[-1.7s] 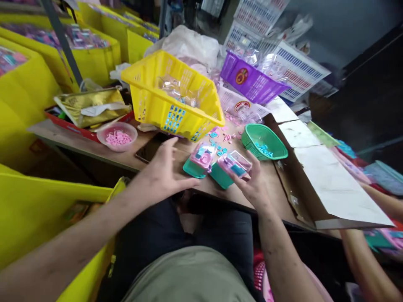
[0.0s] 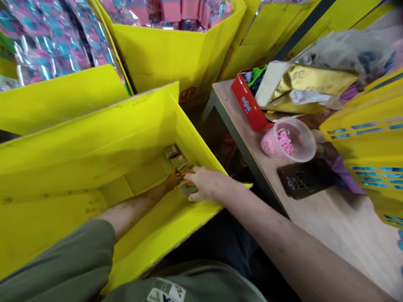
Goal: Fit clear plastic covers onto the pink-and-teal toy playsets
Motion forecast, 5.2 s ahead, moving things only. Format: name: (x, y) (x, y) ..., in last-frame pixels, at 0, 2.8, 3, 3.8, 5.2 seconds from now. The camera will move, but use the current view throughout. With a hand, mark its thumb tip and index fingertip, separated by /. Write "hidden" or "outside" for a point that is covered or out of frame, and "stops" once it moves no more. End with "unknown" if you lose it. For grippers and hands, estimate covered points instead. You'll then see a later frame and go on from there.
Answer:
right hand: (192, 198)/(185, 182) outside outside outside outside

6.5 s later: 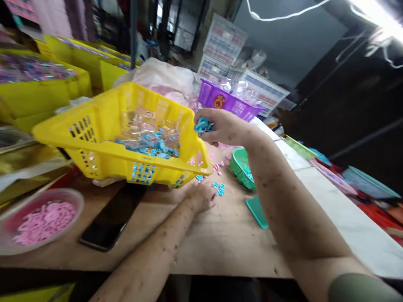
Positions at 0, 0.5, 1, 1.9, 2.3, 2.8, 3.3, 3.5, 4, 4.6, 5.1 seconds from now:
handful of blue plastic wheels: (203, 126) (223, 199) (224, 195) (229, 194) (226, 195) (219, 193) (215, 193) (213, 192) (211, 193) (221, 194) (227, 196)
left hand: (213, 201)/(213, 201) (207, 193)/(215, 189) (217, 200)/(220, 197) (215, 193)/(221, 190) (209, 190)/(213, 191) (207, 192)/(209, 193) (204, 192)/(209, 192) (204, 191)/(208, 192) (204, 193)/(205, 195) (197, 191)/(201, 186) (221, 204)/(221, 202)
right hand: (202, 143)/(195, 131) (217, 207)/(211, 194) (223, 201)/(221, 197) (228, 191)/(229, 188) (229, 195)/(222, 188) (217, 189)/(216, 187) (211, 191)/(207, 188) (210, 191)/(205, 188) (208, 192)/(204, 189) (216, 195)/(213, 185) (227, 200)/(225, 197)

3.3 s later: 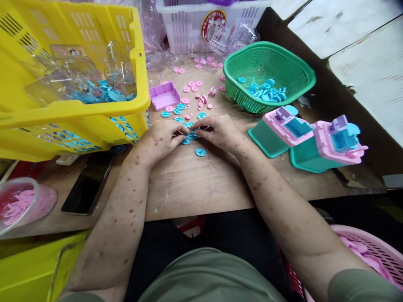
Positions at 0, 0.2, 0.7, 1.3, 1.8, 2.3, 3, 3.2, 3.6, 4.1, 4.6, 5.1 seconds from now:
handful of blue plastic wheels: (191, 134) (190, 135) (189, 136) (197, 134) (211, 132) (198, 130) (198, 130) (198, 130) (198, 130) (200, 131) (189, 137) hidden
left hand: (183, 137)/(190, 136) (183, 137)/(189, 135) (184, 139)/(187, 141) (176, 139)/(181, 131) (210, 144)/(210, 142) (194, 119)/(193, 120) (193, 126)/(194, 122) (195, 126)/(197, 124) (196, 127)/(197, 128) (195, 133)/(193, 134) (180, 93)/(182, 104) (186, 103)/(190, 110)
right hand: (193, 133)/(187, 131) (193, 134)/(186, 132) (192, 136)/(187, 134) (199, 136)/(191, 125) (219, 138)/(216, 135) (214, 126)/(209, 122) (209, 131)/(207, 128) (210, 131)/(207, 127) (210, 129)/(207, 126) (210, 131)/(202, 123) (177, 147)/(175, 132) (186, 141)/(178, 130)

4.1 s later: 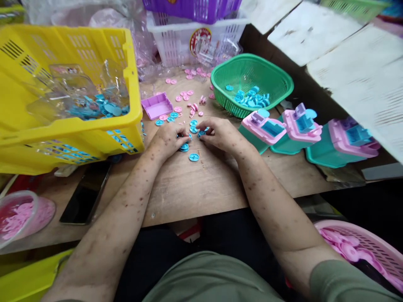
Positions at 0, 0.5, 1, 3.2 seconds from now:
handful of blue plastic wheels: (190, 138) (181, 144) hidden hidden
left hand: (187, 140)/(186, 141) (168, 107)/(171, 116) (174, 115)/(179, 120) unknown
right hand: (201, 137)/(193, 130) (170, 154)/(169, 139) (179, 148)/(171, 138) (218, 76)/(221, 55)

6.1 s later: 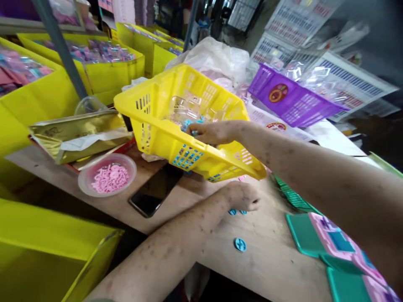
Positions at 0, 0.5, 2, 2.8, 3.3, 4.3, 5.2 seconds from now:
handful of blue plastic wheels: (195, 130) (311, 178) (256, 204) (254, 211) (241, 205) stops
left hand: (257, 204)/(250, 205) (251, 190)/(247, 192) (258, 195)/(257, 196) (227, 196)/(230, 195) (224, 199)/(226, 199) (227, 199)/(226, 199) (224, 195)/(229, 189)
right hand: (190, 145)/(192, 140) (304, 167)/(309, 163) (258, 207)/(258, 207) (250, 203)/(253, 204) (239, 198)/(240, 202) (237, 201)/(241, 207) (238, 202)/(237, 202)

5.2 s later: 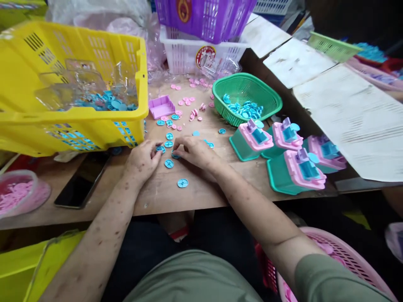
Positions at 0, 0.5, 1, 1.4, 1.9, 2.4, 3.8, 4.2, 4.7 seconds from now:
handful of blue plastic wheels: (176, 154) (196, 144) (189, 155) (189, 155) (187, 155) (192, 155) stops
left hand: (160, 151)/(164, 144) (177, 160)/(182, 158) (173, 158)/(175, 156) (172, 158)/(175, 156) (173, 158)/(174, 156) (172, 158)/(174, 156) (172, 157)/(172, 158) stops
right hand: (175, 151)/(174, 151) (202, 138)/(198, 134) (185, 149)/(185, 148) (184, 152)/(183, 154) (186, 156)/(185, 157) (186, 149)/(186, 148) (189, 152)/(188, 146) (186, 150)/(185, 145) (188, 153)/(185, 148)

